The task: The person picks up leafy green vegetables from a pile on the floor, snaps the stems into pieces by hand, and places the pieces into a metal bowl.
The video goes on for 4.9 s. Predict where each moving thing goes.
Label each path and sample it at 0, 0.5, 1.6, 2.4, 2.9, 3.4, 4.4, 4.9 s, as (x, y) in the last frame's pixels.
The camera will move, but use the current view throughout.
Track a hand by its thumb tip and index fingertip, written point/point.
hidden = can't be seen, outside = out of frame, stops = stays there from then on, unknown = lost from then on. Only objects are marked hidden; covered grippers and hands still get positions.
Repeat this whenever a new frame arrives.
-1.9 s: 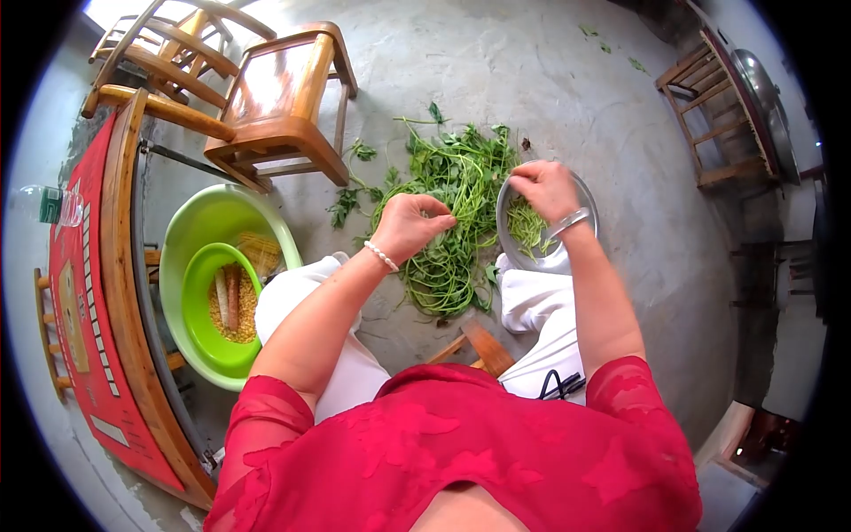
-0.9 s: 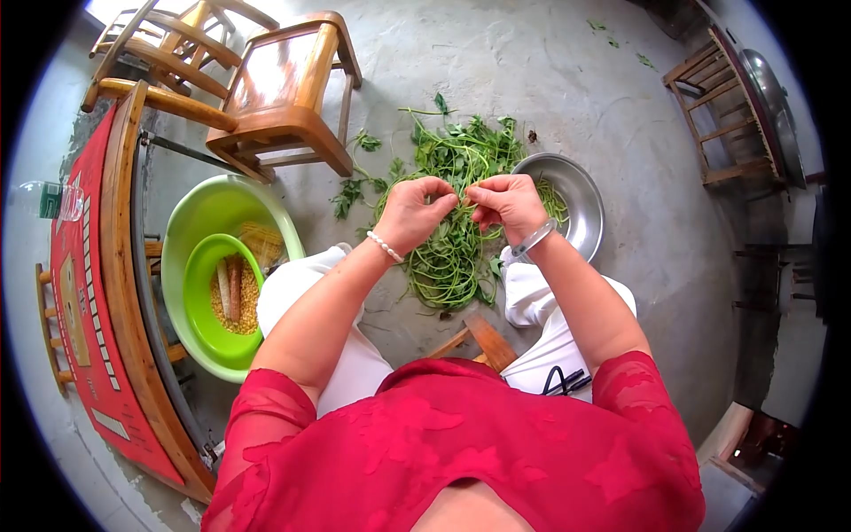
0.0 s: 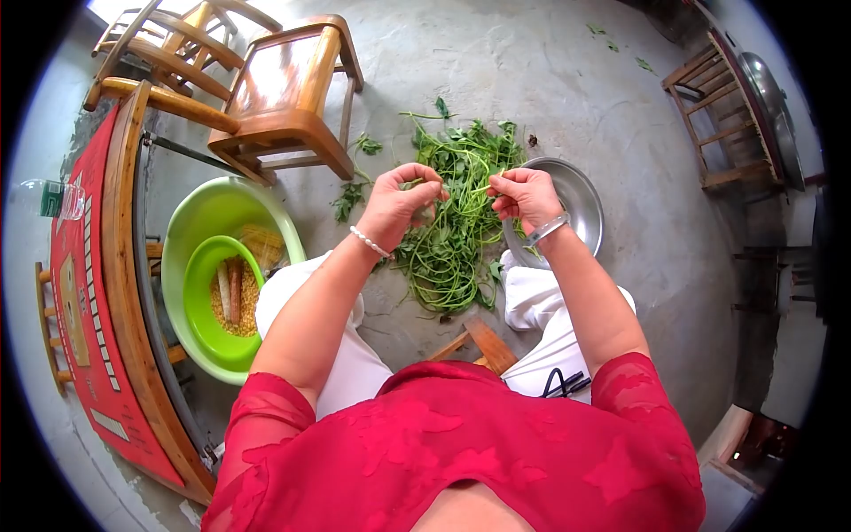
thin green stem with leaf scraps: (484, 188) (469, 203) (471, 199) (466, 205) (471, 200) (479, 195) (438, 221) (450, 223)
left hand: (436, 183)/(439, 182) (455, 208)/(456, 207) (453, 211)/(451, 206) (462, 209)/(460, 215) (457, 191)/(456, 193) (459, 207)/(456, 211) (449, 193)/(449, 197) (451, 210)/(451, 215)
right hand: (492, 177)/(493, 182) (482, 186)/(481, 190) (486, 183)/(485, 187) (472, 207)/(466, 203) (478, 199)/(479, 196) (488, 184)/(485, 185) (433, 243)/(431, 236) (459, 229)/(454, 225)

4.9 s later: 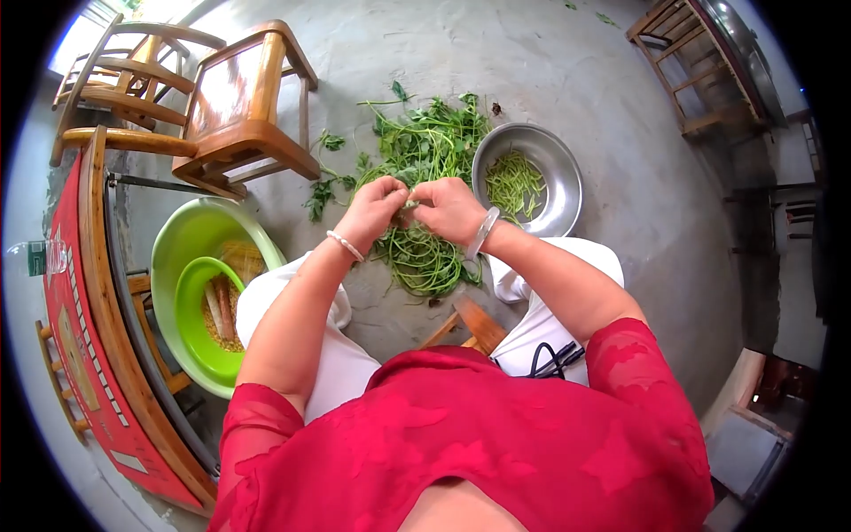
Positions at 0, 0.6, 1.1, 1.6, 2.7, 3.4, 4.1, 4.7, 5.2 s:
thin green stem with leaf scraps: (407, 206) (304, 203) (277, 438) hidden hidden hidden hidden hidden hidden
left hand: (406, 192)/(408, 197) (297, 170)/(302, 179) (262, 419)/(267, 422) (308, 469)/(297, 463) (249, 421)/(250, 426) (256, 304)/(256, 307) (259, 293)/(258, 289) (294, 272)/(291, 262) (345, 240)/(338, 230)
right hand: (415, 211)/(411, 207) (443, 198)/(427, 191) (454, 195)/(448, 189) (476, 207)/(470, 200) (533, 206)/(520, 197) (533, 208)/(522, 202) (579, 233)/(567, 220) (553, 206)/(540, 204) (471, 187)/(469, 188)

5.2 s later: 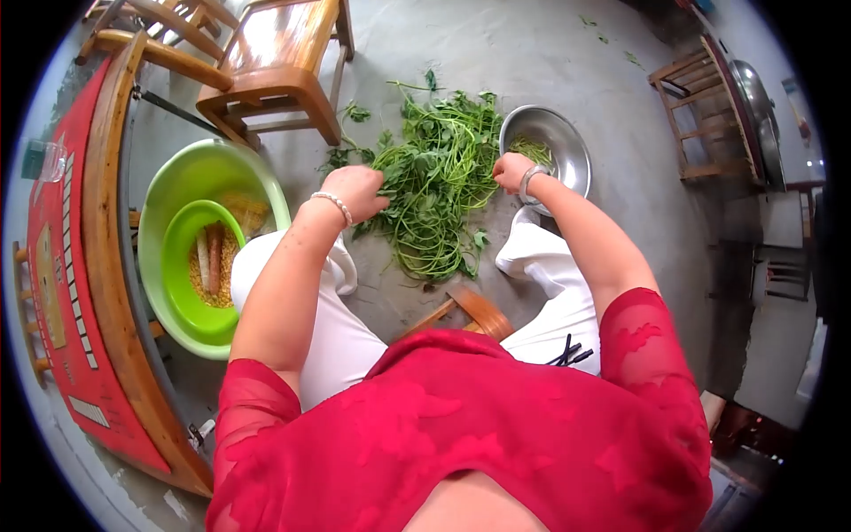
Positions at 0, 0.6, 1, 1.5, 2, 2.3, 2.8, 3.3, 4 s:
long leafy green vine: hidden hidden (465, 204) (430, 135) (496, 113) (421, 160) (418, 133) (427, 125) (459, 154)
left hand: (381, 200)/(374, 190) (368, 186)/(364, 166) (377, 193)/(375, 171) (369, 174)/(360, 159) (423, 133)/(421, 134) (433, 140)/(430, 142) (421, 129)/(431, 126) (432, 131)/(442, 132) (459, 161)/(464, 170)
right hand: (500, 179)/(495, 180) (475, 207)/(476, 208) (475, 190)/(469, 194) (435, 111)/(438, 114) (504, 136)/(484, 130) (438, 217)/(429, 197) (480, 161)/(474, 152) (482, 153)/(474, 142) (487, 147)/(487, 145)

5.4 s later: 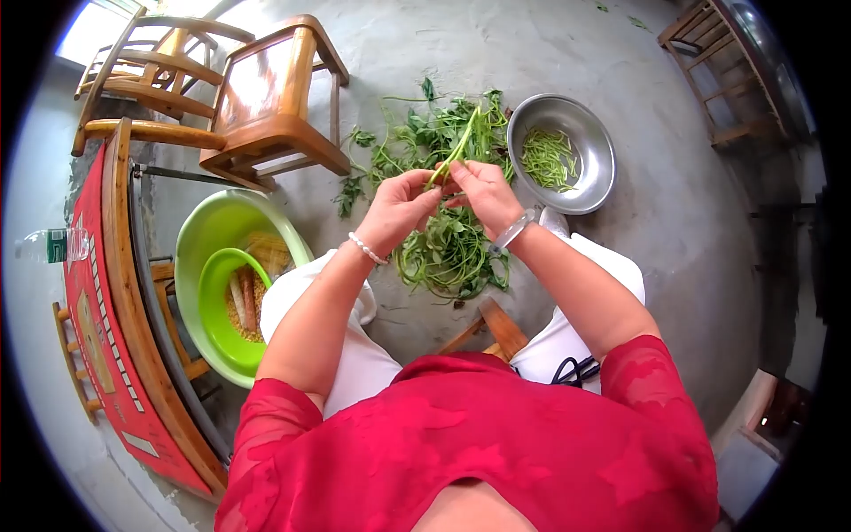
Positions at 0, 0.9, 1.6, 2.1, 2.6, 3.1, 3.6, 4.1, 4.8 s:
long leafy green vine: (436, 180) (398, 172) (392, 190) (421, 180) (422, 186) (434, 205) (427, 152) hidden hidden
slender green leaf stalk: hidden (511, 142) (433, 215) (445, 213) (444, 214) (512, 147) (472, 157) (470, 170) (533, 122)
left hand: (441, 191)/(447, 179) (398, 176)/(402, 182) (385, 156)/(396, 148) (417, 178)/(412, 139) (432, 203)/(427, 160) (429, 239)/(443, 186) (462, 206)/(447, 156) (473, 216)/(477, 223) (430, 211)/(423, 192)
right hand: (454, 161)/(438, 174) (517, 150)/(519, 155) (424, 218)/(413, 224) (441, 216)/(450, 206) (445, 218)/(447, 211) (509, 142)/(505, 143) (470, 149)/(463, 152) (470, 150)/(463, 152) (542, 106)/(532, 105)

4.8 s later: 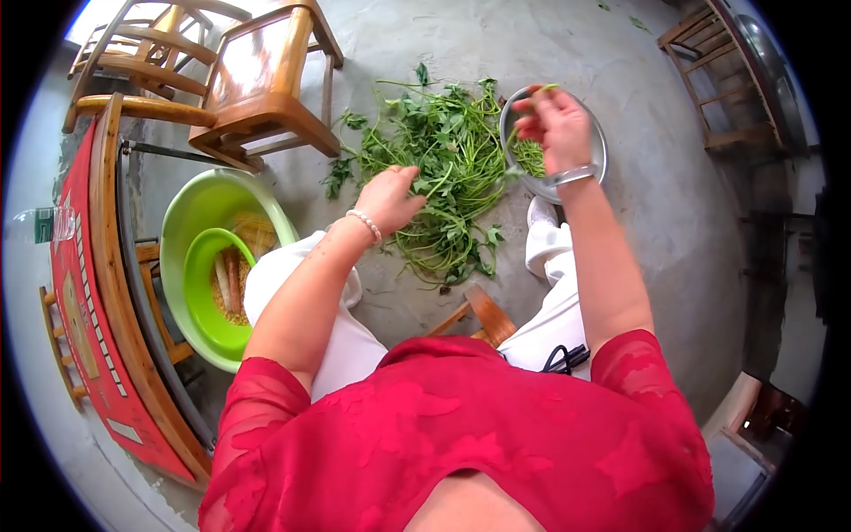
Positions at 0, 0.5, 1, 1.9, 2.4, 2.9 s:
slender green leaf stalk: (529, 106) (438, 156) (438, 164) (437, 172) stops
left hand: (421, 192)/(414, 172) (428, 160)/(430, 157) (435, 166)/(435, 166) (433, 174)/(435, 173) (435, 179)/(432, 181) (431, 168)/(428, 176)
right hand: (539, 91)/(529, 90) (448, 162)/(447, 154) (445, 168)/(442, 162) (446, 176)/(443, 171) (448, 182)/(443, 176) (439, 174)/(434, 170)

